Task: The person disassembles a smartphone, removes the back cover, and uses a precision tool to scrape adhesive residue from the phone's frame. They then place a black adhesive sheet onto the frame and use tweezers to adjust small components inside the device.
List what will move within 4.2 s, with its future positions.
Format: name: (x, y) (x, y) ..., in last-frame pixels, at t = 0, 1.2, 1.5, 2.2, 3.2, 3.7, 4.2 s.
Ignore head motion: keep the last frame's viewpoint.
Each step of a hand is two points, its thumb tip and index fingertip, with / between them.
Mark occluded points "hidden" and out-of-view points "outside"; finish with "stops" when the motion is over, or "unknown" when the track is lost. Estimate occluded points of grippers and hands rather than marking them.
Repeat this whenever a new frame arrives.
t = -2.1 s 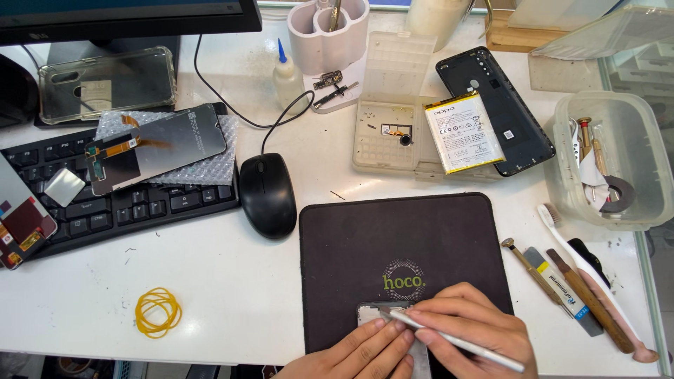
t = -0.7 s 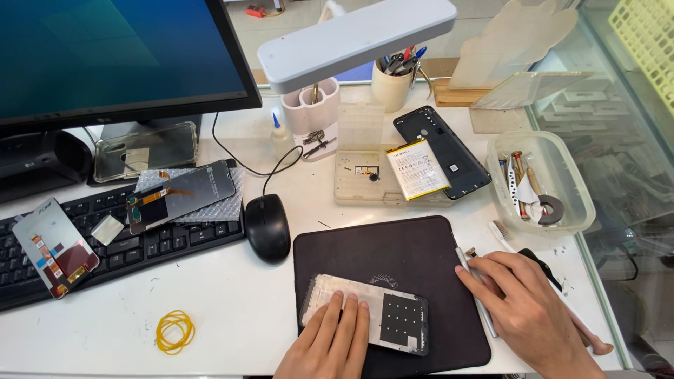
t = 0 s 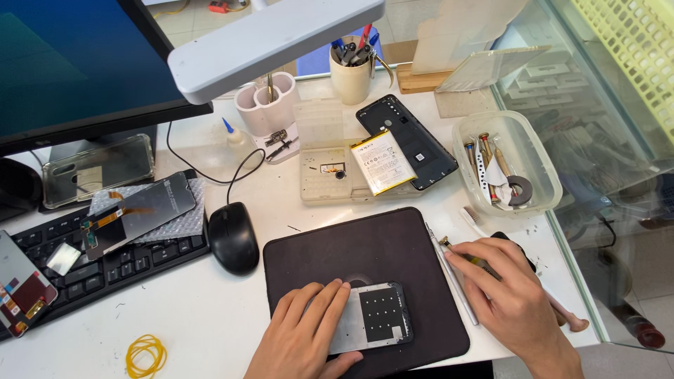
thin dark strip: (294, 228) hidden hidden hidden (360, 326) (372, 337) hidden
left hand: (362, 360)/(342, 286) (270, 237)/(279, 236) (274, 234)/(277, 236) (292, 250)/(292, 252) (358, 328)/(357, 326) (356, 333)/(362, 329) (332, 309)/(311, 258)
right hand: (465, 275)/(453, 255) (486, 269)/(476, 251) (486, 271)/(475, 252) (486, 273)/(475, 255) (366, 336)/(369, 318) (374, 332)/(377, 323) (412, 301)/(416, 290)

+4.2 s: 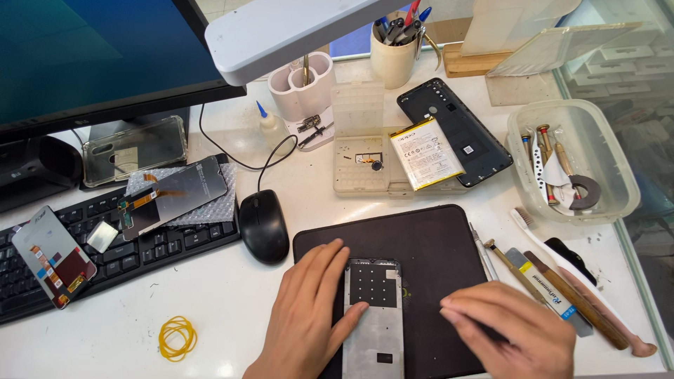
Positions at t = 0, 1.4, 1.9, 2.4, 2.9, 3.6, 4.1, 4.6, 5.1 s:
silver phone frame with black patch: (373, 319) (379, 327) stops
left hand: (361, 309)/(341, 255) (371, 318)/(357, 284) (369, 316)/(363, 285) (369, 317)/(363, 285) (370, 317)/(362, 287) (372, 319)/(368, 291) (370, 327)/(368, 292) stops
right hand: (450, 310)/(455, 298) (381, 281)/(378, 266) (380, 283)/(376, 268) (382, 286)/(377, 267) (391, 303)/(380, 276) (386, 300)/(376, 278) (379, 294)/(374, 275) (382, 296)/(373, 277) (388, 291)/(381, 272)

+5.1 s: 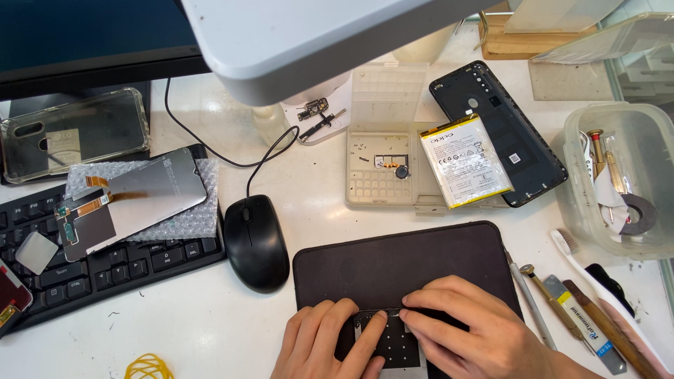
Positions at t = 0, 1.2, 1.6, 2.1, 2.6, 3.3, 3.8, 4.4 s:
left hand: (383, 358)/(378, 317) (384, 356)/(378, 316) (385, 355)/(377, 316) (386, 355)/(370, 317) (384, 351)/(363, 311) (388, 362)/(378, 309) stops
right hand: (412, 332)/(407, 311) (403, 336)/(397, 313) (402, 332)/(397, 313) (404, 335)/(394, 314) (399, 339)/(386, 315) (426, 324)/(411, 299) (424, 349)/(405, 311) (433, 347)/(412, 309)

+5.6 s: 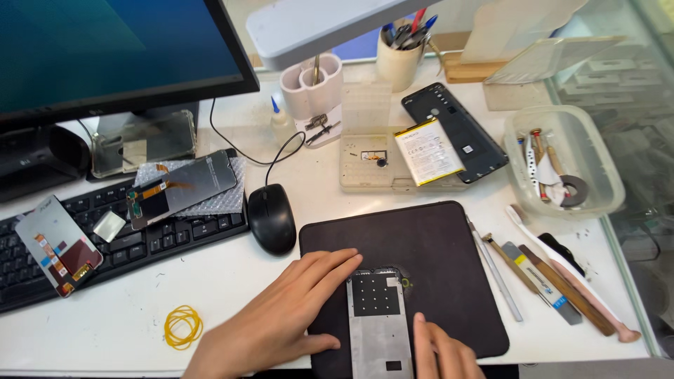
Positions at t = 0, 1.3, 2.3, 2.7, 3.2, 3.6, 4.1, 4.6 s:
silver phone frame with black patch: (379, 326) (407, 313) (404, 310) (402, 306) (405, 302) (405, 302) (410, 328) (410, 328)
black phone back cover: (458, 132) (458, 132) (443, 138) (443, 139) (465, 145) (460, 213) (414, 281) (408, 288)
left hand: (333, 344)/(355, 256) (373, 352)/(362, 267) (367, 345)/(352, 273) (363, 336)/(353, 273) (362, 329)/(354, 271) (358, 320)/(350, 271) (374, 327)/(366, 292) (376, 337)/(379, 319)
right hand: (428, 340)/(421, 317) (438, 348)/(423, 271) (447, 199)/(474, 132) (435, 196)/(459, 124) (467, 191)/(507, 126) (482, 270)/(497, 192) (488, 328)/(431, 250) (482, 330)/(423, 251)

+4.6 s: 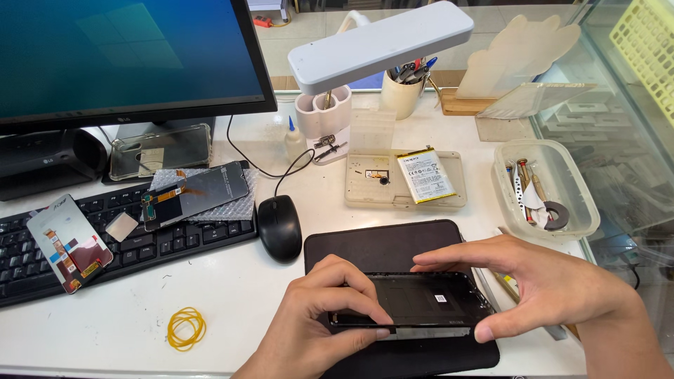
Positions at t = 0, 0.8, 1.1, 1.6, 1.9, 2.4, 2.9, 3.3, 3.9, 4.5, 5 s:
silver phone frame with black patch: (413, 333) (415, 308) (412, 306) (410, 307) (409, 321) (390, 337) stops
black phone back cover: (411, 301) (403, 245) (405, 248) (407, 245) (407, 248) (405, 264) (407, 260) (406, 262) (406, 262) (405, 256) (405, 256)
tiny dark phone button: (358, 172) (358, 172) (358, 172) (358, 172) (358, 172) (358, 172) hidden hidden hidden hidden (411, 277)
left hand: (380, 342)/(383, 324) (395, 348)/(372, 294) (389, 353)/(372, 282) (379, 349)/(366, 278) (373, 362)/(367, 289) (344, 335)/(349, 296) (364, 176)/(362, 173) (364, 176)/(362, 171) (364, 176)/(362, 171) (409, 261)/(406, 271) (408, 270)/(408, 286)
right hand: (482, 337)/(425, 262) (434, 281)/(409, 218) (438, 280)/(409, 218) (440, 278)/(416, 214) (439, 281)/(414, 213) (446, 306)/(415, 238) (442, 260)/(430, 221) (443, 262)/(433, 225) (443, 259)/(432, 223) (433, 267)/(425, 249) (421, 278)/(417, 264)

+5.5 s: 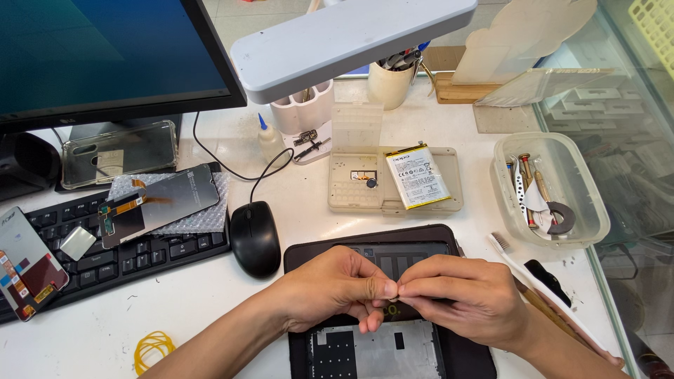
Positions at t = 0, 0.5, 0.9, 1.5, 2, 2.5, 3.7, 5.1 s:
tiny dark phone button: (397, 298) (395, 295) (396, 294) (398, 296) (400, 294) (401, 280) (399, 281) (408, 299)
left hand: (395, 285)/(379, 306) (393, 280)/(384, 301) (394, 282)/(391, 300) (393, 300)/(396, 300) (389, 291)/(389, 297) (392, 285)/(391, 275) (394, 286)/(391, 278) (406, 308)/(396, 293)
right hand: (407, 299)/(406, 285) (407, 292)/(405, 282) (408, 292)/(405, 283) (407, 297)/(405, 288) (414, 294)/(412, 288) (417, 285)/(409, 279) (412, 285)/(405, 276) (416, 302)/(421, 291)

